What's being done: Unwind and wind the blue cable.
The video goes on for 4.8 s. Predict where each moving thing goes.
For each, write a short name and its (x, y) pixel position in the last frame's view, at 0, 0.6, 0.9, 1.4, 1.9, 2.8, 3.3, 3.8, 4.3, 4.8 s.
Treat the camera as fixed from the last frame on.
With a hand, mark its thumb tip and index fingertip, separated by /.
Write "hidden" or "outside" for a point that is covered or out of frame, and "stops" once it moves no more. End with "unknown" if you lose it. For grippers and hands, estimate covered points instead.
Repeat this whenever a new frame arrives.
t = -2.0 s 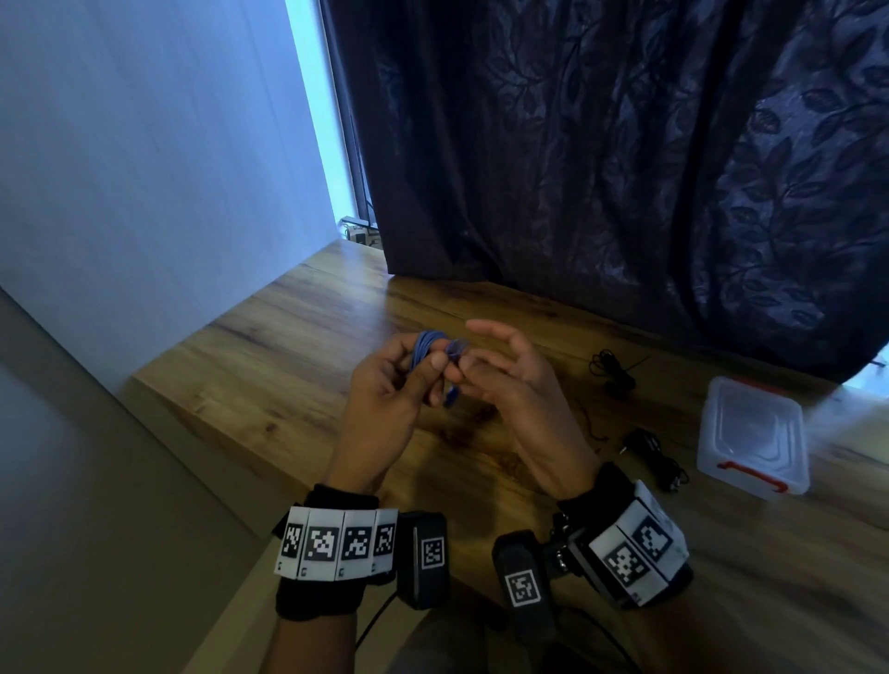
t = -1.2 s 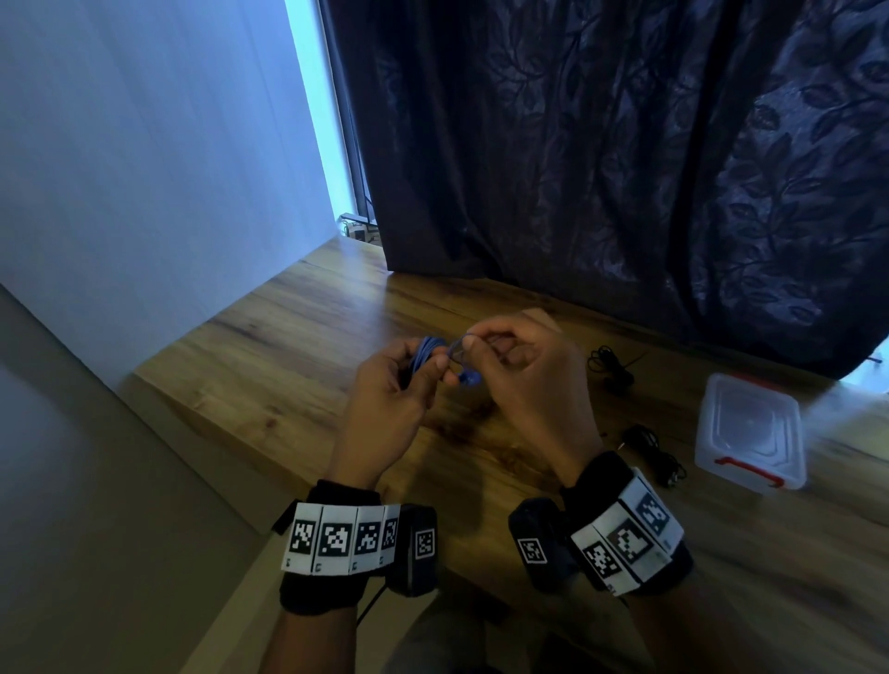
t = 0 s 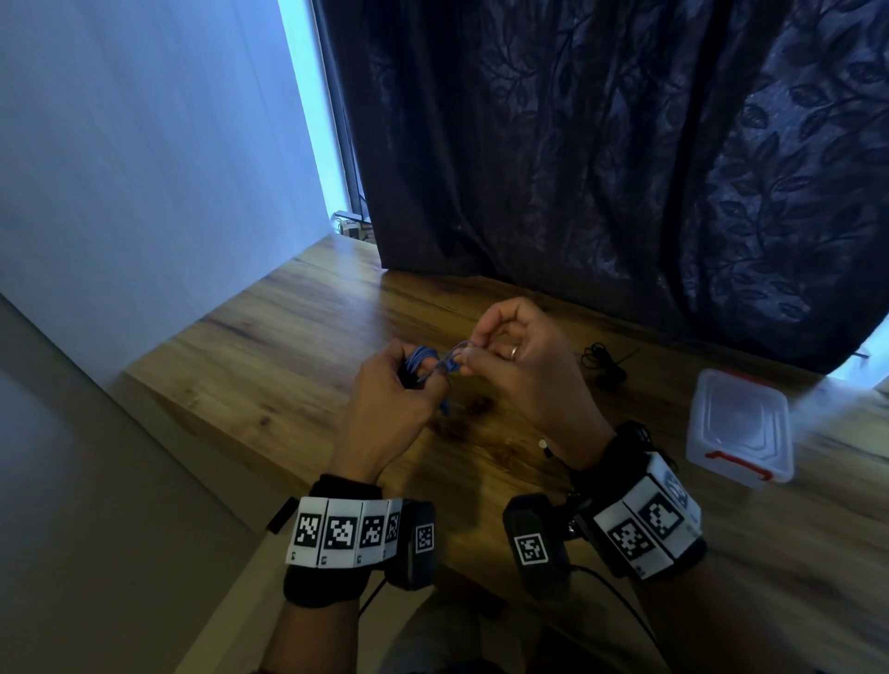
blue earphone cable: (425, 363) (416, 350) (418, 352) (425, 355) (426, 353) (419, 351) (406, 348) (420, 344) (432, 360) (447, 356)
left hand: (443, 374)/(436, 369) (442, 355)/(439, 341) (437, 355)/(441, 344) (449, 358)/(447, 351) (450, 355)/(439, 351) (434, 354)/(434, 345) (418, 351)/(424, 346) (433, 350)/(443, 340) (438, 360)/(458, 369) (442, 359)/(467, 365)
right hand: (463, 353)/(480, 330) (456, 363)/(466, 341) (444, 369)/(455, 338) (449, 358)/(447, 338) (457, 365)/(449, 352) (467, 340)/(476, 318) (482, 345)/(487, 327) (423, 386)/(440, 340) (451, 373)/(453, 373) (466, 322)/(458, 321)

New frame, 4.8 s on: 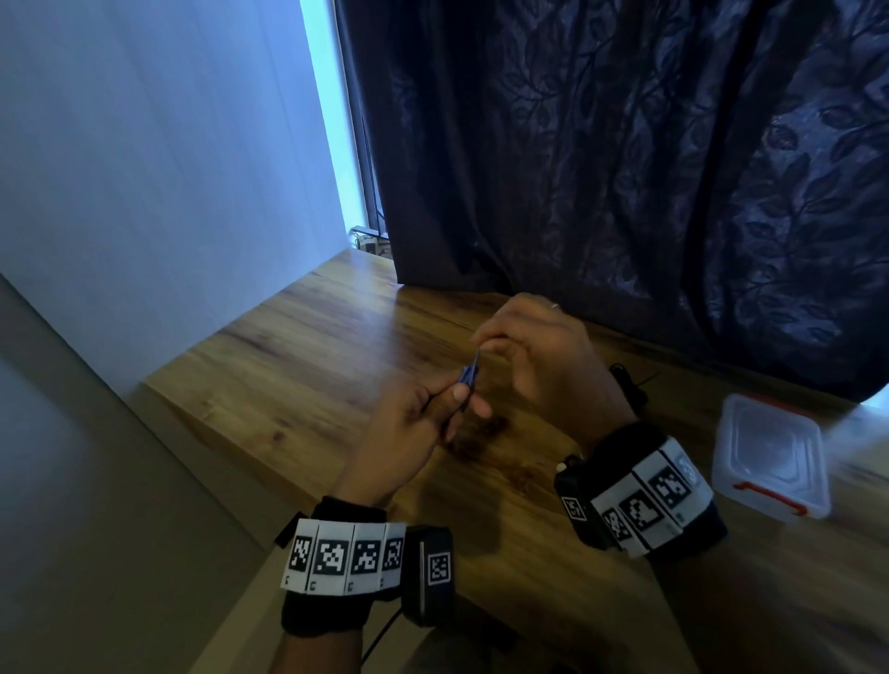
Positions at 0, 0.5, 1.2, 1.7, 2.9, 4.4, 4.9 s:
blue earphone cable: (467, 378) (458, 366) (470, 367) (460, 365) (482, 429) (453, 399) (471, 383)
black twist tie: (605, 440) (605, 440) (605, 440) (605, 440) hidden (571, 386) (521, 390)
left hand: (461, 381)/(487, 387) (452, 379)/(470, 348) (460, 364)/(485, 367) (455, 364)/(480, 371) (491, 406)/(481, 404) (441, 405)/(445, 412) (460, 386)/(467, 391)
right hand: (486, 344)/(478, 342) (479, 389)/(462, 367) (478, 378)/(459, 372) (464, 372)/(462, 357) (503, 408)/(496, 397) (572, 397)/(575, 397) (514, 376)/(518, 369)

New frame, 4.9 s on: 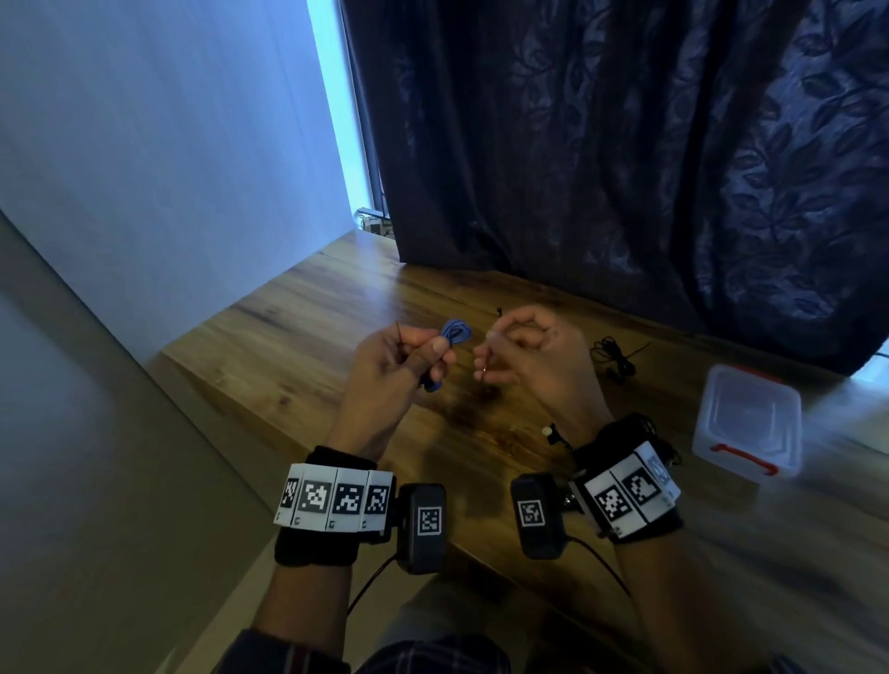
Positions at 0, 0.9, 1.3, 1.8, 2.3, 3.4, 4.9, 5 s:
blue earphone cable: (450, 339) (454, 336) (449, 338) (428, 361) (448, 343) (447, 370) (528, 402) (514, 405)
coiled black cable: (639, 435) (639, 435) (639, 435) (639, 435) (639, 435) (639, 435) (634, 421) (620, 417)
black twist tie: (492, 342) (451, 347) (443, 361) (455, 335) (446, 340) (464, 353) hidden hidden
left hand: (440, 342)/(446, 346) (439, 339)/(431, 342) (438, 337)/(428, 339) (447, 344)/(444, 346) (445, 334)/(443, 337) (458, 356)/(461, 357) (544, 384)/(521, 364) (532, 391)/(514, 381)
right hand: (491, 335)/(496, 329) (466, 351)/(476, 333) (447, 366)/(471, 346) (457, 344)/(466, 333) (450, 360)/(446, 340) (476, 348)/(470, 345) (640, 442)/(651, 421) (625, 436)/(635, 418)

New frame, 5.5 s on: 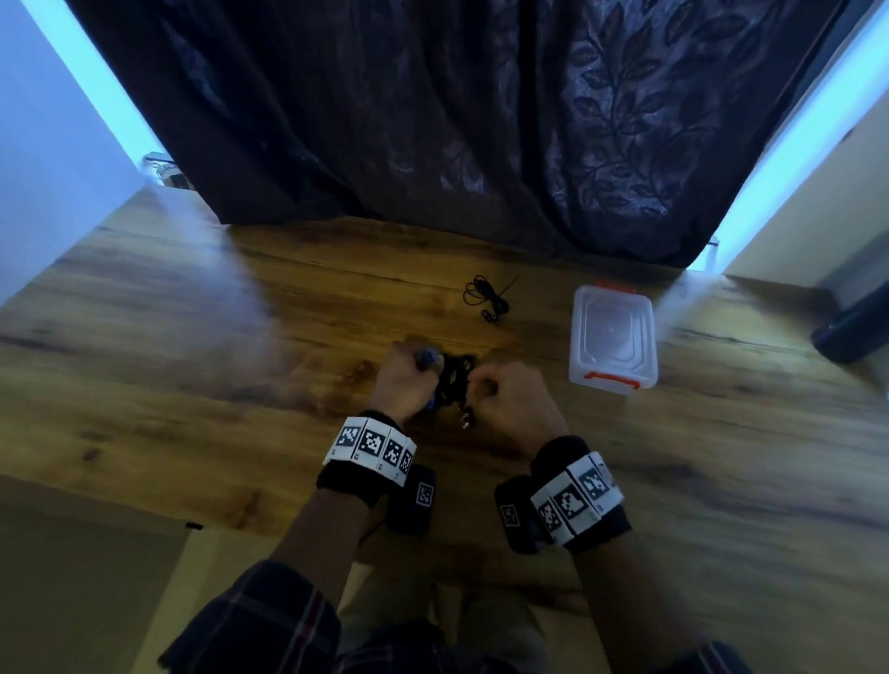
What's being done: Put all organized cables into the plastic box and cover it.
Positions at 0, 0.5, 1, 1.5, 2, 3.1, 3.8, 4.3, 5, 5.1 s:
blue earphone cable: (428, 364) (420, 376) (420, 376) (420, 376) (420, 376) (439, 353) hidden hidden (536, 360) (534, 358)
black earphone cable bundle: (486, 297) (486, 297) (486, 297) (486, 297) (486, 297) (488, 270) (618, 343) hidden hidden hidden
coiled black cable: (463, 385) (466, 376) hidden hidden hidden (457, 361) (578, 305) (583, 355) (590, 373) (591, 372)
black cable with pale tip: (444, 386) (444, 386) (444, 386) (444, 386) (444, 386) (448, 363) (562, 310) (566, 352) (556, 360) (555, 359)
clear plastic box with red latches: (613, 343) (617, 347) (561, 385) (571, 378) (580, 372) (589, 366) stops
clear plastic lid: (614, 333) (617, 333) (564, 374) (575, 369) (608, 307) (647, 295) (647, 295) (647, 295) (618, 311) (614, 316)
left hand: (438, 362)/(441, 367) (435, 312)/(409, 334) (529, 340)/(519, 330) (510, 344)/(505, 368) (507, 359)/(504, 352) (460, 383)/(428, 355) (583, 328)/(559, 330) (573, 370)/(565, 378) (591, 394)/(577, 388) (591, 392)/(577, 382)
right hand: (478, 393)/(465, 388) (574, 370)/(654, 357) (567, 443)/(599, 370) (650, 385)/(628, 367) (601, 358)/(603, 304) (489, 278)/(498, 274) (606, 347)/(616, 363) (605, 386)/(599, 393) (618, 349)/(654, 315) (622, 354)/(651, 316)

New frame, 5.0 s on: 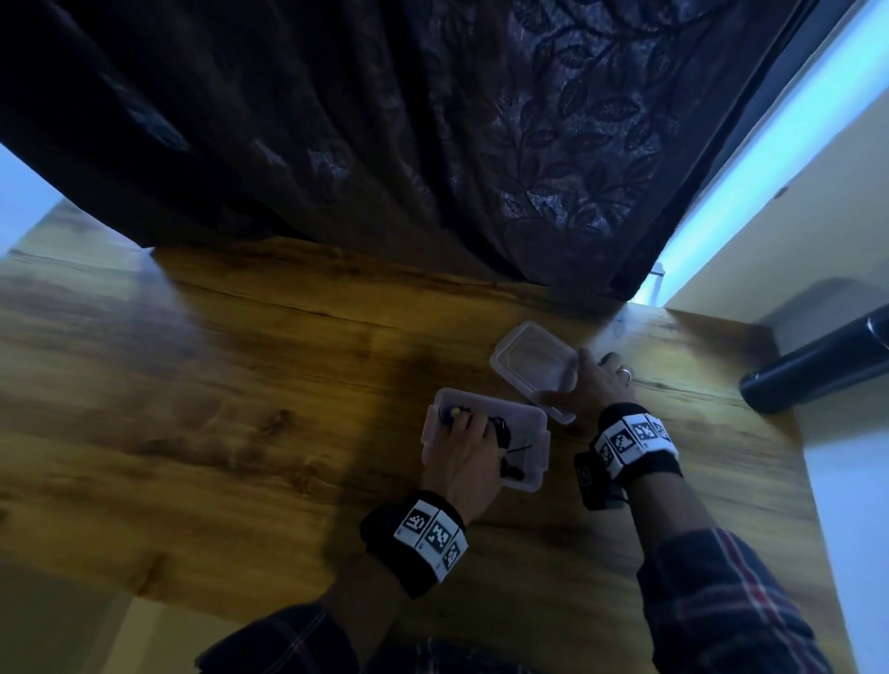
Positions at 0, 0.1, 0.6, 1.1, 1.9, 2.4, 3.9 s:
blue earphone cable: (449, 416) (447, 413) (446, 438) hidden hidden hidden hidden
black cable with pale tip: (468, 417) (466, 416) (469, 435) hidden hidden hidden hidden
clear plastic box with red latches: (488, 439) (488, 439) (488, 439) (495, 443) (479, 437) (479, 437) (318, 321)
clear plastic lid: (536, 364) (532, 368) (541, 378) (517, 448) (480, 433) (478, 433) (313, 314)
left hand: (498, 456)/(488, 443) (497, 453)/(489, 437) (420, 377)/(424, 370) (460, 417)/(459, 408) (427, 417)/(423, 412) (431, 418)/(415, 413) (301, 350)/(259, 342)
right hand: (537, 400)/(580, 360) (540, 404)/(577, 361) (589, 395)/(588, 374) (561, 428)/(578, 409) (522, 413)/(536, 399) (532, 437)/(534, 442) (423, 337)/(422, 316)

